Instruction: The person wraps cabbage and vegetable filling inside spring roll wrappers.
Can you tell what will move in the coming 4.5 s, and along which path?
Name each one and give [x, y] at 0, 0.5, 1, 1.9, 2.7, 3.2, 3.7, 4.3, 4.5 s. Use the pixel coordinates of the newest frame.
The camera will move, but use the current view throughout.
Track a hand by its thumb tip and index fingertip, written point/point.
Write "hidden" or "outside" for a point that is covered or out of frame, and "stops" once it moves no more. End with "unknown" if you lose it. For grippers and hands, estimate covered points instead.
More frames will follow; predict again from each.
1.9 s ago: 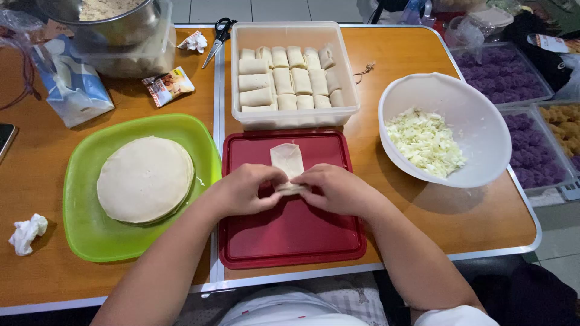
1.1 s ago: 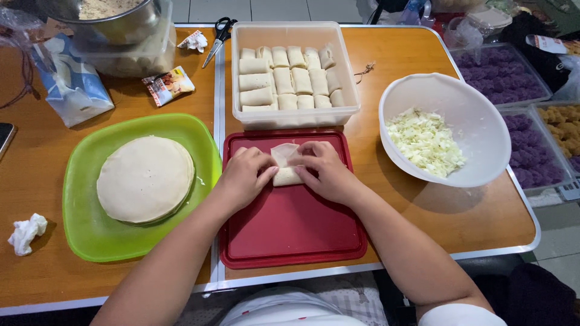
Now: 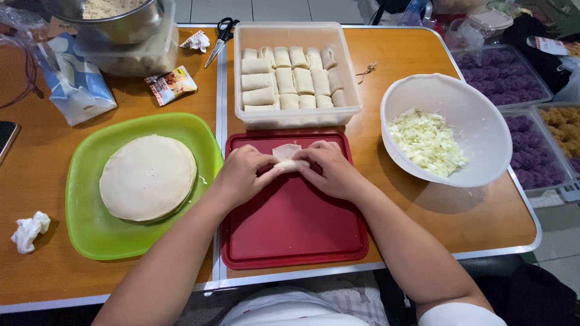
spring roll: [290, 164] [290, 161] [292, 159] [296, 178] [289, 165] [291, 169] [290, 172] stops
left hand: [280, 172]/[277, 162] [280, 170]/[276, 153] [284, 180]/[286, 149] [287, 193]/[300, 168] [282, 175]/[287, 156] [283, 178]/[287, 158] [281, 174]/[285, 159] [283, 181]/[295, 164] [280, 180]/[291, 170]
right hand: [301, 170]/[296, 160] [301, 159]/[301, 153] [297, 177]/[296, 149] [310, 160]/[295, 172] [307, 170]/[300, 154] [310, 171]/[305, 161] [308, 173]/[306, 161] [305, 175]/[305, 166] [302, 175]/[303, 159]

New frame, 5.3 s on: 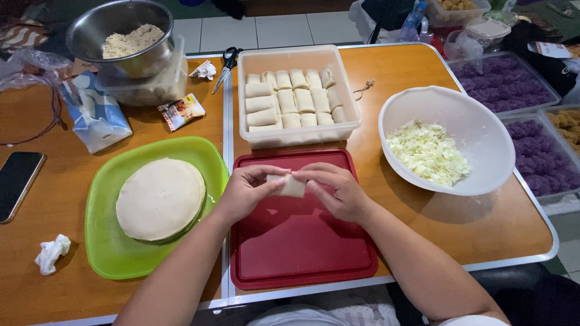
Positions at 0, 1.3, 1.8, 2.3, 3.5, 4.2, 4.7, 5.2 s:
spring roll: [286, 186] [299, 178] [295, 181] [290, 176] [287, 138] [262, 78] [260, 83] [258, 84]
left hand: [280, 181]/[287, 173] [286, 199]/[283, 144] [286, 194]/[290, 168] [282, 185]/[284, 163] [273, 186]/[261, 148] [270, 177]/[267, 156] stops
right hand: [308, 185]/[297, 175] [314, 169]/[301, 178] [319, 159]/[294, 177] [309, 185]/[298, 164] [296, 138]/[295, 119] [261, 73]/[266, 74] [261, 81]/[275, 87] [266, 82]/[268, 82]

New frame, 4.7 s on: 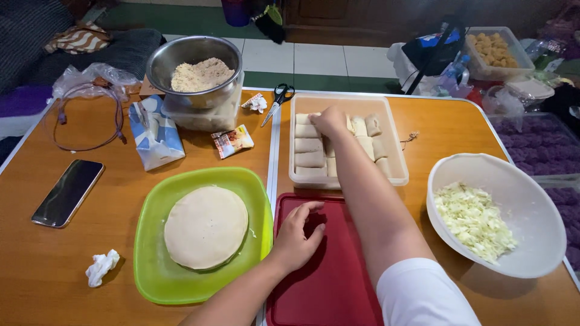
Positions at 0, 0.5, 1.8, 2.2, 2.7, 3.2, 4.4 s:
crumpled white tissue: [101, 267] [101, 267] [101, 267] [101, 267] [101, 267] [91, 258] [323, 222]
left hand: [322, 225]/[321, 205] [322, 226]/[321, 207] [316, 233]/[321, 222] [320, 231]/[317, 224] [206, 249]/[205, 242] [102, 266]/[84, 264] [319, 222]/[320, 210]
right hand: [309, 118]/[322, 125] [315, 120]/[316, 119] [340, 234]/[337, 222] [350, 210]/[334, 202] [375, 202]/[334, 201] [370, 206]/[333, 205] [336, 220]/[333, 217]

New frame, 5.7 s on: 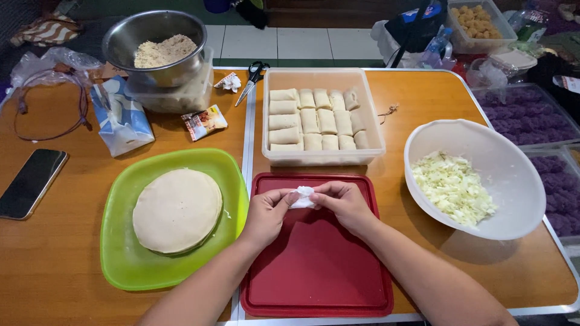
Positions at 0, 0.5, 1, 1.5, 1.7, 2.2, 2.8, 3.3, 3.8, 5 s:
crumpled white tissue: [304, 197] [302, 194] [301, 197] [290, 197] [290, 197] [288, 196] [291, 196] [302, 199] [299, 193] [305, 201]
left hand: [294, 195]/[300, 194] [293, 201]/[297, 177] [303, 206]/[303, 185] [295, 200]/[295, 186] [295, 199]/[297, 188] [295, 198]/[292, 188] [294, 197]/[293, 181] [297, 200]/[302, 188] [294, 197]/[292, 188] [294, 197]/[296, 192]
right hand: [315, 197]/[311, 194] [313, 201]/[311, 179] [316, 191]/[307, 184] [314, 196]/[311, 194] [312, 200]/[315, 198] [311, 200]/[311, 195] [315, 195]/[309, 182] [310, 201]/[306, 184] [319, 191]/[314, 185] [315, 202]/[308, 193]

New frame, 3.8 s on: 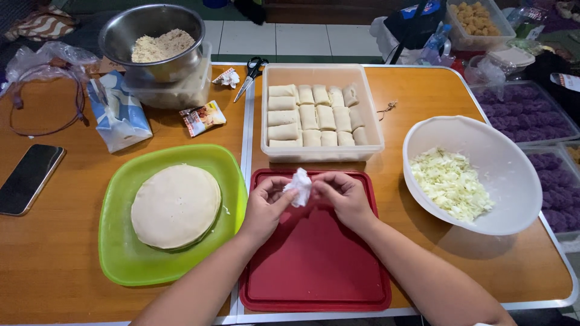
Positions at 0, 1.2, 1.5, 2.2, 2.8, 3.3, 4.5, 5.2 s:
crumpled white tissue: [299, 187] [305, 196] [306, 196] [302, 202] [301, 200] [299, 198] [314, 182] [311, 179]
left hand: [294, 192]/[292, 183] [294, 192]/[296, 187] [299, 198]/[296, 183] [297, 197]/[302, 183] [288, 192]/[298, 182] [295, 196]/[300, 188] [265, 180]/[274, 174] [259, 180]/[273, 176]
right hand: [318, 186]/[314, 181] [315, 198]/[307, 189] [315, 191]/[309, 188] [314, 195]/[310, 188] [310, 198]/[309, 186] [313, 197]/[308, 185] [323, 192]/[317, 179] [317, 189]/[310, 178]

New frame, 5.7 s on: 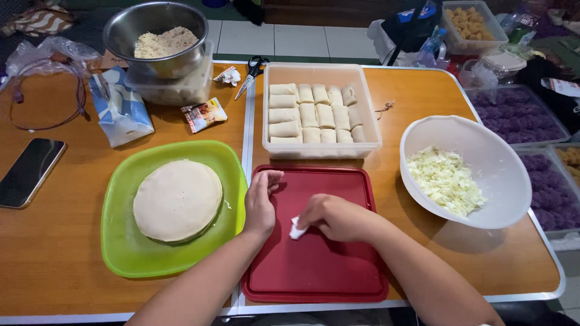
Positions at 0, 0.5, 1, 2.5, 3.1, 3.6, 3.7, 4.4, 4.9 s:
crumpled white tissue: [298, 227] [307, 195] [312, 198] stops
left hand: [261, 176]/[279, 176] [289, 184]/[283, 187] [298, 188]/[303, 190] [408, 220]/[411, 230] [401, 226]/[408, 211] [415, 236]/[415, 217] [413, 235]/[416, 217] [418, 239]/[426, 231] [416, 243]/[415, 238]
right hand: [321, 224]/[296, 227] [310, 210]/[313, 196] [316, 193]/[310, 188] [418, 236]/[410, 224] [429, 252]/[431, 221] [487, 250]/[444, 215] [493, 249]/[443, 214] [519, 257]/[453, 218] [500, 253]/[447, 220]

